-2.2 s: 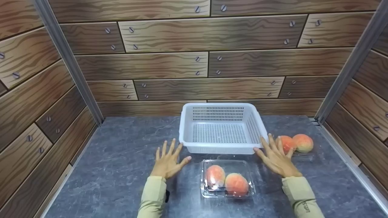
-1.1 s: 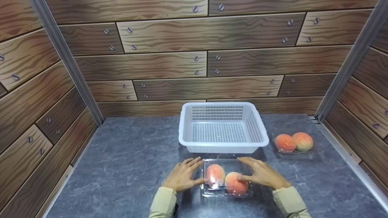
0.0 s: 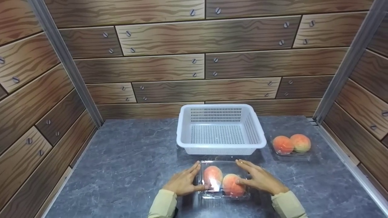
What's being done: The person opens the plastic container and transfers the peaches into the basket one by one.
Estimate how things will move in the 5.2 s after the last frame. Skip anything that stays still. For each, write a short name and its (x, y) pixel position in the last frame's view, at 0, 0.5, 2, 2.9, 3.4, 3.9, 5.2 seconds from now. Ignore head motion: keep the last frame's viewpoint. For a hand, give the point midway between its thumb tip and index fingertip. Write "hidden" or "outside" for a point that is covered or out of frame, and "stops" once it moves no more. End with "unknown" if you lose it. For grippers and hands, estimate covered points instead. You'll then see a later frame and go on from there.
left hand: (210, 176) (210, 175) (214, 186) (215, 186) (216, 183) stops
right hand: (241, 172) (241, 171) (241, 184) (241, 182) stops

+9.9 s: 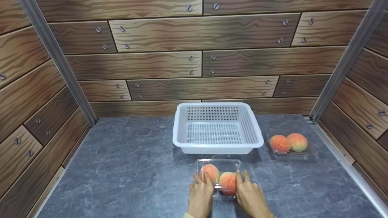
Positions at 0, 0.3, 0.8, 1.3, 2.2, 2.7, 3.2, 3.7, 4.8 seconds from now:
left hand: (210, 178) (211, 178) (211, 178) (209, 177) (208, 177) (210, 173) (208, 163) (203, 160) (206, 165)
right hand: (242, 181) (243, 181) (244, 181) (243, 180) (243, 179) (244, 172) (246, 163) stops

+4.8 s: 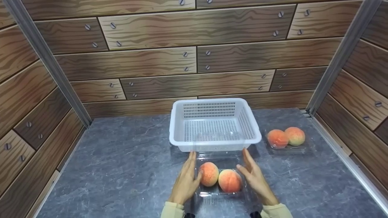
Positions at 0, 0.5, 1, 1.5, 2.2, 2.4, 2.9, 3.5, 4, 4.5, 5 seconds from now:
orange-pink peach: (230, 180) (230, 180) (230, 181) (229, 181) (228, 181) (228, 180) (228, 180) (230, 174) (233, 170) (240, 166) (246, 166)
left hand: (204, 162) (210, 172) (212, 177) (213, 185) (216, 181) stops
right hand: (245, 158) (241, 163) (233, 177) (232, 179) (231, 179) (230, 179) (230, 179) (232, 174) (235, 169) (242, 165) (246, 165)

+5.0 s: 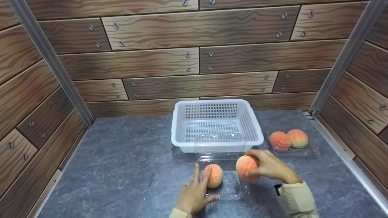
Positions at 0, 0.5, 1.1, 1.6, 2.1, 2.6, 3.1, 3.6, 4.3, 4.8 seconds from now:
orange-pink peach: (248, 168) (253, 162) (253, 162) (254, 157) (257, 151) (258, 146) (257, 142) (254, 138) (247, 131) (242, 122)
right hand: (248, 167) (251, 163) (252, 162) (254, 158) (257, 150) (257, 146) (257, 141) (253, 137) (248, 131) (245, 122)

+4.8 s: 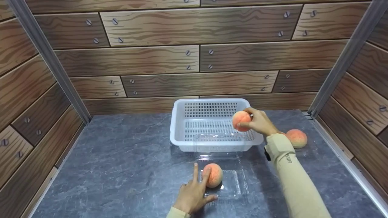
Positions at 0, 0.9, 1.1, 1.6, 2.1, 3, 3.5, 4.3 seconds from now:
orange-pink peach: (242, 121) (234, 126) (234, 128) (233, 133) stops
right hand: (244, 121) (237, 126) (238, 130) (236, 135) (235, 135) (236, 134) (236, 134) (237, 138)

